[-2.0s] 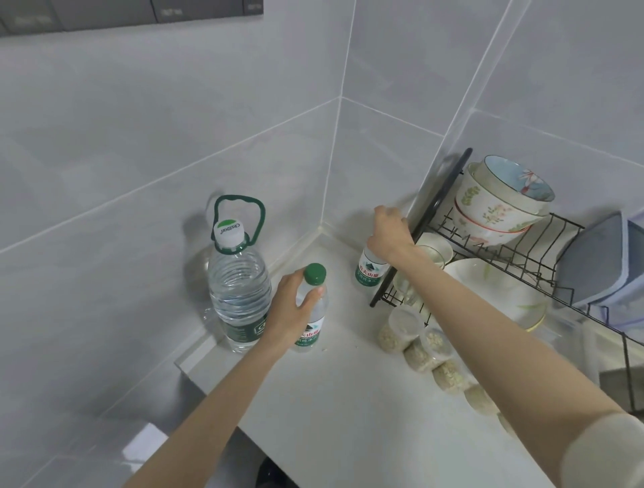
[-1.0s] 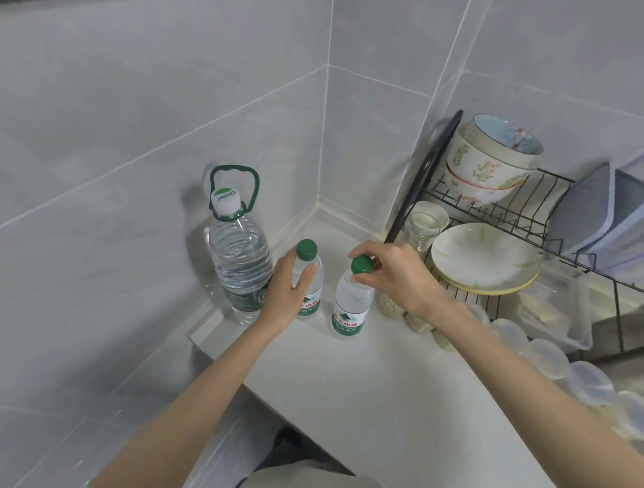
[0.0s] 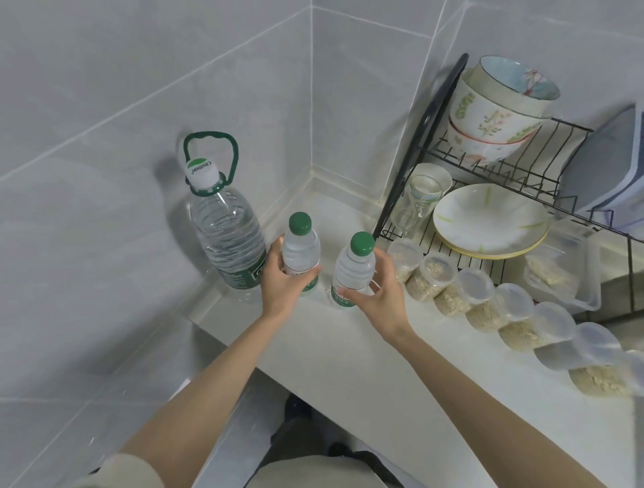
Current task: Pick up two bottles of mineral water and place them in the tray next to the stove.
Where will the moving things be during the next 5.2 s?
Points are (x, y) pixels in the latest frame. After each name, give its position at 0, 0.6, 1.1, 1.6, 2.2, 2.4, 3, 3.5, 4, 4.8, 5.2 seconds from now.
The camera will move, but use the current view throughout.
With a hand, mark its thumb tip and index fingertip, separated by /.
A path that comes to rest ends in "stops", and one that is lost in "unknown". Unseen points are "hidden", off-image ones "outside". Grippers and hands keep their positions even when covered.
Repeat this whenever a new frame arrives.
small green-capped water bottle: (301, 254) (337, 300) (437, 383) outside hidden hidden hidden hidden hidden hidden hidden
small green-capped water bottle: (353, 271) (420, 304) (538, 395) outside hidden hidden hidden hidden hidden hidden hidden
left hand: (321, 268)/(297, 238) (355, 313)/(333, 276) (448, 396)/(419, 314) outside unknown
right hand: (341, 295)/(362, 252) (398, 329)/(431, 274) (497, 416)/(575, 355) outside unknown

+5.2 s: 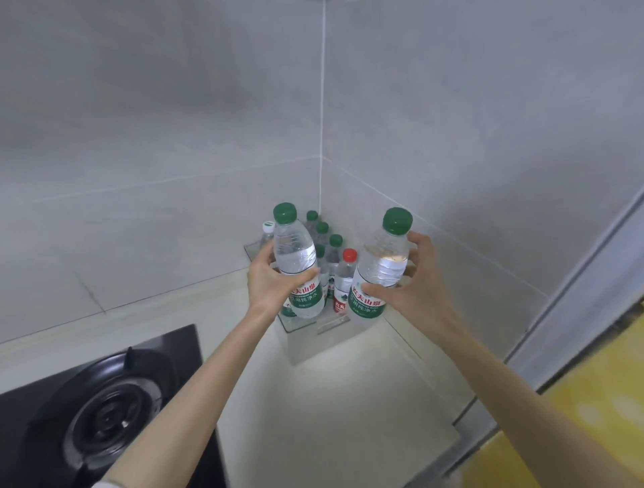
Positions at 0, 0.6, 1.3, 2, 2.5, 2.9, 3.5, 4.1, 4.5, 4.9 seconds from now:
small green-capped water bottle: (298, 263) (326, 275) (334, 285) (331, 289) stops
small green-capped water bottle: (379, 268) (370, 265) (369, 266) (358, 268) (298, 283) (301, 305) (307, 310) (303, 301) stops
left hand: (320, 270)/(292, 242) (340, 293)/(314, 268) (345, 308)/(325, 275) (296, 321)/(290, 302) (284, 344)/(282, 317) (278, 354)/(282, 319) (279, 350)/(282, 317) (279, 346)/(282, 315) (276, 347)/(282, 314) (273, 349)/(281, 315)
right hand: (362, 287)/(397, 237) (360, 279)/(379, 243) (363, 281)/(377, 241) (349, 287)/(359, 246) (288, 295)/(299, 254) (296, 324)/(302, 287) (303, 297)/(296, 277) (301, 288)/(293, 271) (328, 276)/(333, 270) (329, 278)/(324, 268)

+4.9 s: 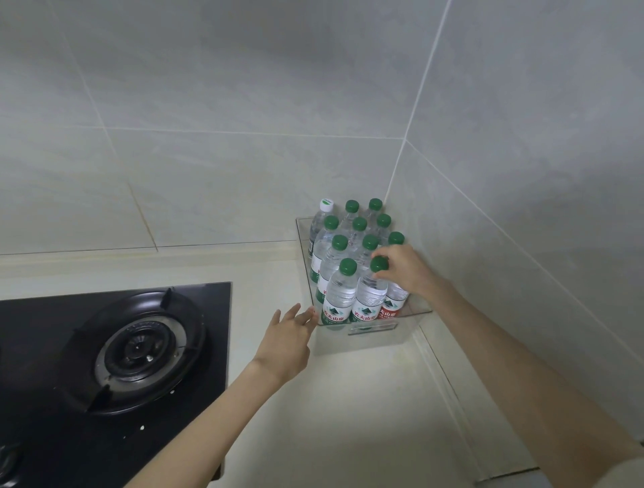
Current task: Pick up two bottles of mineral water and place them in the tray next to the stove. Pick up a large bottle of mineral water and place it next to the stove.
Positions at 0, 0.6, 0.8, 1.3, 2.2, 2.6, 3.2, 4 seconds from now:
left hand: (298, 338)/(315, 304) (306, 347)/(320, 307) (300, 331)/(307, 292) (260, 415)/(252, 361) unknown
right hand: (376, 279)/(374, 267) (376, 277)/(377, 246) (375, 298)/(375, 268) (353, 384)/(347, 349) unknown

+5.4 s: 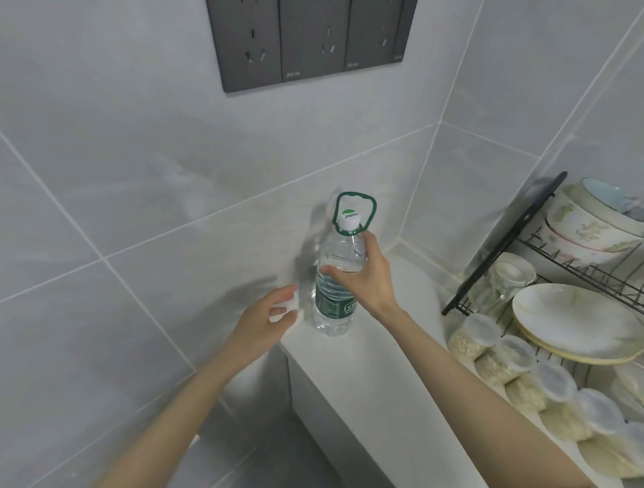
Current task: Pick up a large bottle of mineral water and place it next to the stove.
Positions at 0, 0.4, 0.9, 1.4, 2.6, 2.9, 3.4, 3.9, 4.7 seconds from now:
large water bottle with green handle: (339, 277) (366, 286) (386, 301) (388, 300) outside hidden hidden hidden hidden
left hand: (294, 313)/(297, 287) (317, 309)/(320, 285) (375, 343)/(375, 289) (380, 342)/(375, 297) unknown
right hand: (322, 268)/(349, 232) (351, 272)/(382, 239) (373, 294)/(397, 260) (372, 292)/(396, 266) unknown

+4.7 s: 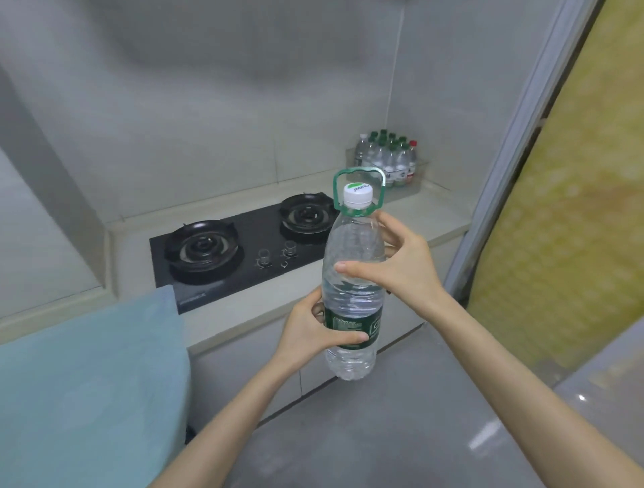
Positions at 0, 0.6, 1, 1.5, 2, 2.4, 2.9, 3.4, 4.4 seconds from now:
large water bottle with green handle: (354, 285) (410, 198) (406, 175) (394, 168) (387, 172) (386, 175) (371, 159) (352, 147) (347, 141)
left hand: (365, 342)/(348, 293) (414, 232)/(401, 213) (412, 202)/(399, 189) (406, 189)/(389, 177) (398, 191)/(369, 195) (382, 190)/(380, 210) (367, 175)/(370, 182) (351, 161)/(352, 167) (345, 156)/(346, 158)
right hand: (339, 272)/(366, 210) (403, 190)/(416, 160) (401, 166)/(408, 148) (395, 164)/(389, 147) (394, 166)/(390, 152) (393, 166)/(384, 153) (373, 154)/(368, 141) (352, 143)/(351, 133) (352, 135)/(352, 126)

